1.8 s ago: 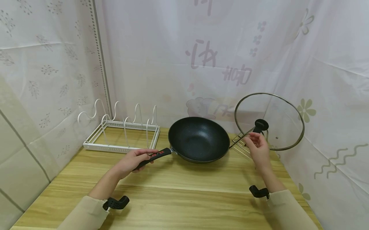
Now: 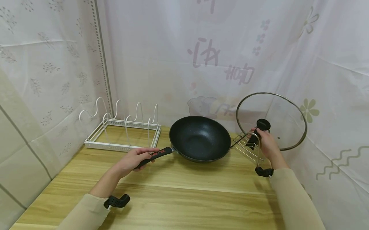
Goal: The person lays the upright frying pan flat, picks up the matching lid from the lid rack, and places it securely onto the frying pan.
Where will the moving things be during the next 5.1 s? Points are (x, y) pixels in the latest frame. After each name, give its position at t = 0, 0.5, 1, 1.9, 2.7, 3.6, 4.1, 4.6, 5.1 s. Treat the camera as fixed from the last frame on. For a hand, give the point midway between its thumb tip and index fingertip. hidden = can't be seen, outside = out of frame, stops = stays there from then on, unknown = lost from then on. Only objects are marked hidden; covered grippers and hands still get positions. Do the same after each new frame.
glass pan lid with black handle: (272, 121) (272, 122) (271, 121) (277, 118) (285, 111) (298, 99) (293, 94) (291, 92) (278, 97)
right hand: (251, 129) (250, 129) (251, 129) (256, 127) (263, 121) (268, 112) (265, 108) (268, 106) (261, 106)

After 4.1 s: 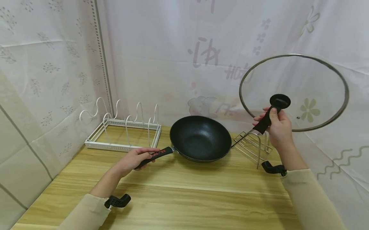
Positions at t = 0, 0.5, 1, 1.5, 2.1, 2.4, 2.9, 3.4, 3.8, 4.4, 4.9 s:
glass pan lid with black handle: (294, 93) (292, 91) (279, 97) (270, 103) (253, 108) (244, 110) (234, 114) (225, 119) (218, 125) (211, 130) (207, 132)
right hand: (266, 108) (269, 106) (261, 106) (252, 108) (243, 110) (236, 111) (227, 114) (218, 119) (212, 123) (206, 126) (203, 126)

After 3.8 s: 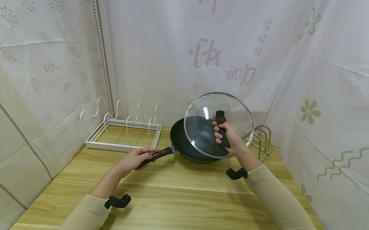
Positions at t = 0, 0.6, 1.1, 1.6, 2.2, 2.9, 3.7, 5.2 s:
glass pan lid with black handle: (219, 125) (212, 130) (207, 133) (206, 133) (204, 134) (202, 136) stops
right hand: (212, 124) (206, 127) (203, 126) (201, 125) (199, 124) (196, 127) stops

